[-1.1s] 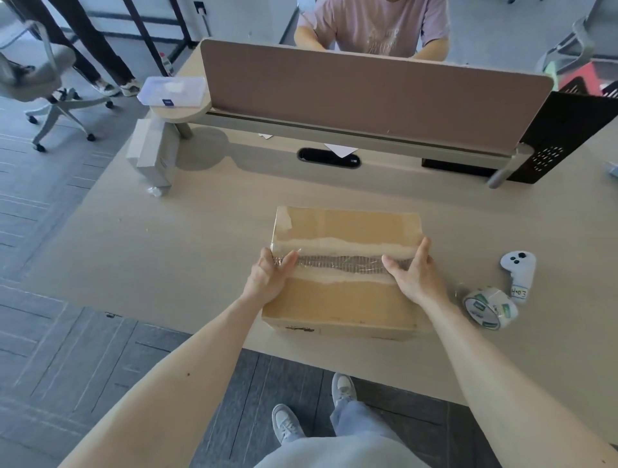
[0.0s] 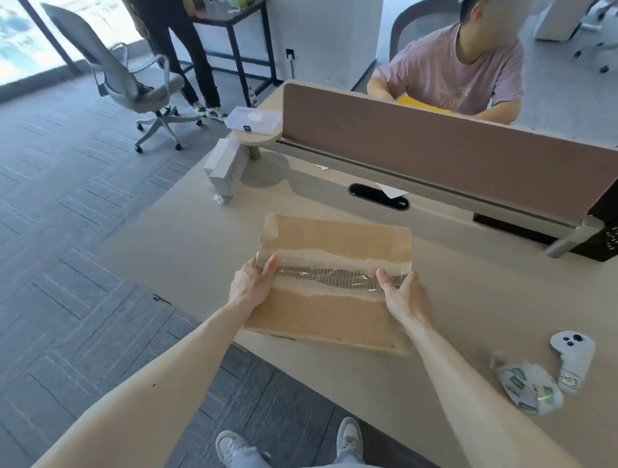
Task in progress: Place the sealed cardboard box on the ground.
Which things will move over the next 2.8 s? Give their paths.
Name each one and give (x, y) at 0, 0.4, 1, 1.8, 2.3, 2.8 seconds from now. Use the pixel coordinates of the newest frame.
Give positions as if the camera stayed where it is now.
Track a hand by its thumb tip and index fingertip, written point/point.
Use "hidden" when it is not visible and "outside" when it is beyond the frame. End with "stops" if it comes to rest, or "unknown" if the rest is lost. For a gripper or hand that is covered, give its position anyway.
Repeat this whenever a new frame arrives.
brown cardboard box sealed with clear tape: (333, 282) (164, 238) outside (57, 176) (117, 193) (158, 217)
left hand: (275, 254)/(270, 265) (79, 227)/(95, 237) outside (15, 162)/(25, 174) (101, 177)/(103, 186) (143, 202)/(144, 209)
right hand: (380, 268)/(401, 278) (207, 213)/(234, 222) (8, 187)/(48, 188) (79, 161)/(105, 173) (134, 190)/(148, 202) (173, 216)/(183, 226)

